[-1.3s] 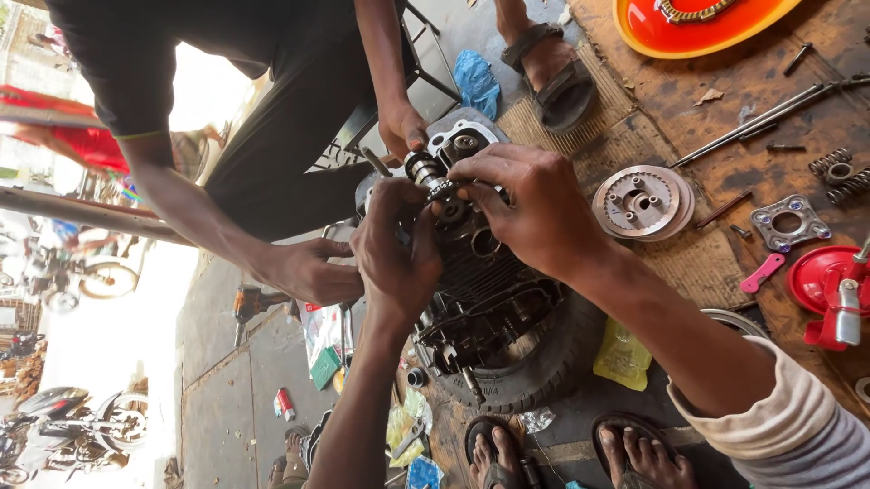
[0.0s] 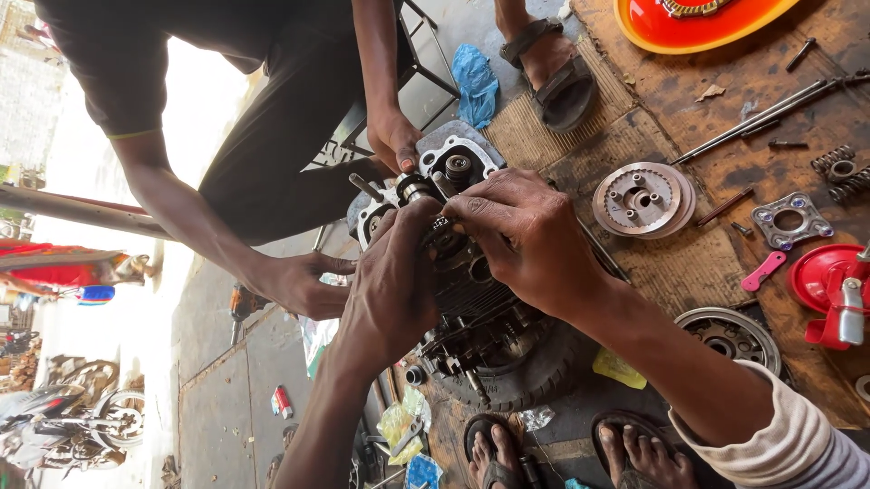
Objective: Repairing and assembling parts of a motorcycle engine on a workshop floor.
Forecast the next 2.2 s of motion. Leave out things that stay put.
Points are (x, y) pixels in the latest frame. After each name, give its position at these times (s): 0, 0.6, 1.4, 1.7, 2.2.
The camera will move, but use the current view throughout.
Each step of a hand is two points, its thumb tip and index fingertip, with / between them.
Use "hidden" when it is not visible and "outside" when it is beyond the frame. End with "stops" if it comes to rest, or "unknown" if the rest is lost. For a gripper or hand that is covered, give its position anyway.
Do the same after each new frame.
metal camshaft with sprocket: (426, 204) (421, 184) (412, 156) (420, 150) (421, 153)
left hand: (425, 253)/(434, 204) (425, 207)/(416, 214) (414, 178)/(408, 180) (419, 175)/(411, 178) (423, 180)/(416, 174)
right hand: (465, 222)/(452, 202) (452, 193)/(444, 175) (441, 169)/(434, 148) (446, 165)/(440, 145) (451, 166)/(441, 143)

